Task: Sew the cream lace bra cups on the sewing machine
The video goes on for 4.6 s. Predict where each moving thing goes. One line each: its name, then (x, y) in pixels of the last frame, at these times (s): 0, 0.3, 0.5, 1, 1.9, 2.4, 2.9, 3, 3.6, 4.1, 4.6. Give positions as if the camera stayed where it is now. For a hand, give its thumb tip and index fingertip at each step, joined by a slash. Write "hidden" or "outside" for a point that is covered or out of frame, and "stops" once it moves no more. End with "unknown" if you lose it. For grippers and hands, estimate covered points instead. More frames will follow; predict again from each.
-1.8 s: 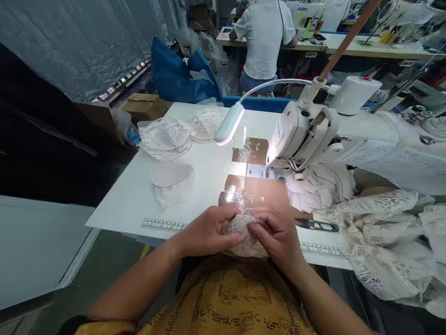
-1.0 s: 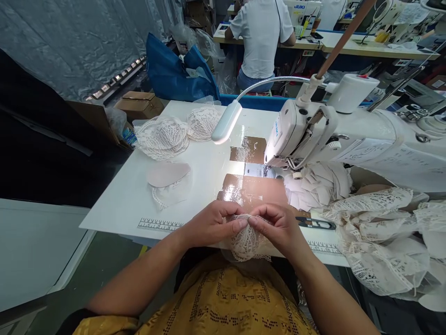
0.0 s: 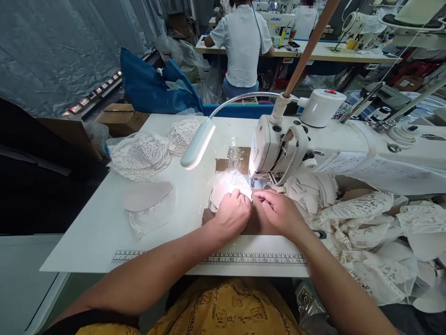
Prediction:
cream lace bra cup: (229, 191) (232, 195) (232, 193) (233, 185) (240, 219) (237, 219) (233, 211) (231, 208) (231, 206) stops
left hand: (246, 202)/(245, 210) (251, 202)/(249, 208) (248, 198)/(251, 194) (249, 191)/(254, 187) (237, 224)/(256, 225) (246, 202)/(253, 193) (240, 196)/(251, 188) (240, 194)/(249, 189) (241, 204)/(238, 210) (244, 213)/(252, 211) (245, 212)/(252, 209)
right hand: (265, 202)/(253, 199) (259, 207)/(252, 208) (262, 203)/(250, 195) (264, 203)/(251, 190) (265, 205)/(252, 200) (262, 201)/(252, 196) (262, 201)/(252, 195) (262, 200)/(253, 198) (269, 201)/(257, 200) (270, 223)/(256, 217) (273, 224)/(255, 216)

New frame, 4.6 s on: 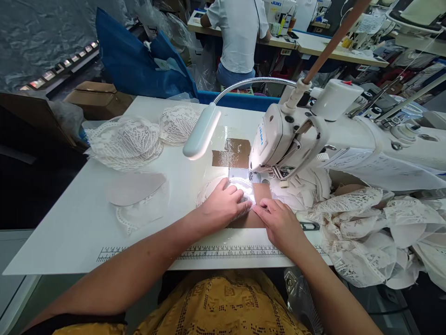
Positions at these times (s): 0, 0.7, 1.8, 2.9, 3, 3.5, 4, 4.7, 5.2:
cream lace bra cup: (226, 199) (225, 195) (225, 179) (225, 179) (225, 179) (224, 178) (224, 177) (224, 175) (225, 170)
left hand: (244, 206)/(250, 202) (243, 206)/(252, 203) (235, 186)/(248, 182) (244, 183)/(239, 189) (243, 184)/(240, 189) (240, 190)/(249, 190) (241, 189)/(249, 189) (237, 189)/(251, 186) (236, 179)/(249, 177)
right hand: (270, 218)/(253, 210) (269, 212)/(253, 205) (262, 198)/(250, 193) (259, 196)/(247, 192) (260, 197)/(248, 193) (262, 200)/(249, 197) (263, 199)/(248, 194) (263, 197)/(249, 190) (262, 192)/(248, 183)

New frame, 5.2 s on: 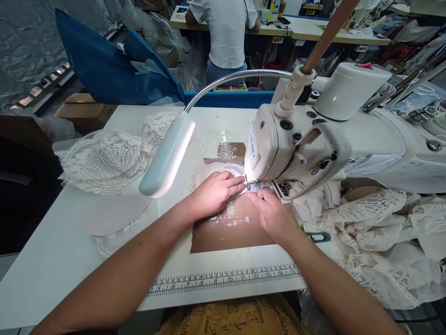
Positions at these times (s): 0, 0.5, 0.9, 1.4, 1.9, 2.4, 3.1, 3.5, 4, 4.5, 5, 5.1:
cream lace bra cup: (219, 181) (218, 181) (217, 181) (223, 209) (226, 210) (225, 213) (227, 209) (226, 208) (226, 207) (226, 199) (226, 193) (226, 193)
left hand: (232, 190)/(247, 186) (233, 190)/(246, 185) (230, 191)/(245, 184) (238, 199)/(243, 196) (246, 204)/(247, 197) (242, 213)/(240, 208) (244, 209)/(243, 206) (244, 216)/(244, 213) (242, 210)/(248, 202) (242, 203)/(248, 196) (242, 199)/(248, 191) (242, 200)/(247, 191)
right hand: (263, 203)/(246, 193) (263, 204)/(246, 193) (263, 204)/(246, 193) (262, 205)/(247, 197) (261, 207)/(247, 198) (263, 207)/(248, 199) (261, 206)/(248, 198) (262, 207)/(248, 203) (261, 206)/(248, 198) stops

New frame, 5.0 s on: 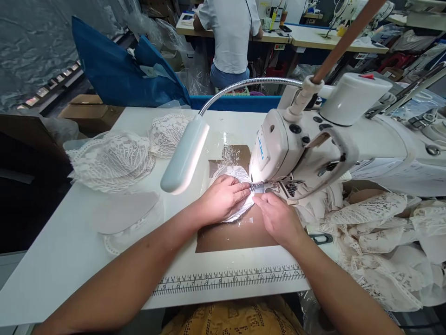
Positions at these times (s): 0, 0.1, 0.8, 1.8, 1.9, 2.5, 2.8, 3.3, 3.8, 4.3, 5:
cream lace bra cup: (231, 194) (231, 194) (229, 187) (230, 189) (230, 189) (228, 187) (228, 186) (228, 185) (228, 185) (225, 175) (215, 169)
left hand: (247, 200)/(252, 192) (247, 201)/(251, 192) (246, 211)/(253, 204) (248, 206)/(251, 192) (247, 207)/(250, 194) (249, 210)/(255, 205) (249, 206)/(254, 200) (246, 207)/(251, 203) (247, 204)/(252, 199) (242, 193)/(244, 186) (207, 193)/(204, 174)

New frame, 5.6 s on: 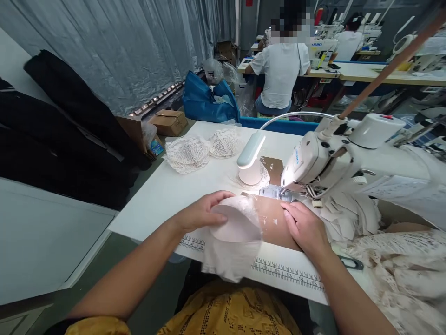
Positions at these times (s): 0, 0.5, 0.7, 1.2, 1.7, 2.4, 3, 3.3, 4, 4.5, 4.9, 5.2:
cream lace bra cup: (233, 234) (262, 226) (263, 224) (263, 223) (262, 224) (256, 210) (257, 205) (256, 206) (255, 203) stops
left hand: (229, 218)/(235, 203) (276, 201)/(262, 197) (273, 201)/(274, 196) (269, 192)/(272, 193) (277, 203)/(278, 203) (268, 200)/(280, 196) (275, 210)/(280, 207) (274, 210)/(280, 206) (271, 203)/(281, 204) (270, 203)/(268, 207) (270, 202)/(266, 207) (268, 204)/(271, 208)
right hand: (289, 211)/(281, 205) (281, 219)/(280, 226) (282, 216)/(280, 218) (284, 212)/(283, 216) (282, 212)/(281, 207) (284, 209)/(281, 199) (294, 212)/(281, 203) (293, 213)/(280, 206) (291, 214)/(278, 206) stops

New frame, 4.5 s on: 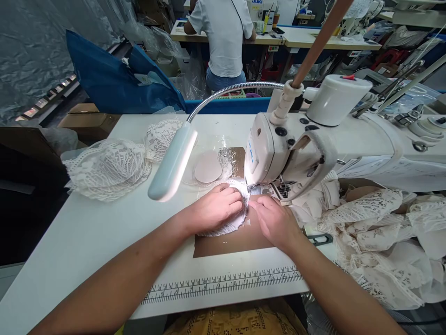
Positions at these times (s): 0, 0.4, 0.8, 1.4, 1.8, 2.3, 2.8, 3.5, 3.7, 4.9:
cream lace bra cup: (222, 208) (221, 207) (221, 207) (228, 213) (228, 211) (229, 208) (227, 199) (227, 195) stops
left hand: (237, 208)/(237, 212) (238, 207)/(235, 212) (236, 209)/(241, 211) (242, 209)/(247, 201) (241, 209)/(245, 204) (240, 205)/(244, 203) (239, 199)/(247, 194) (239, 208)/(232, 211) (239, 206)/(232, 211) (237, 214)/(247, 201)

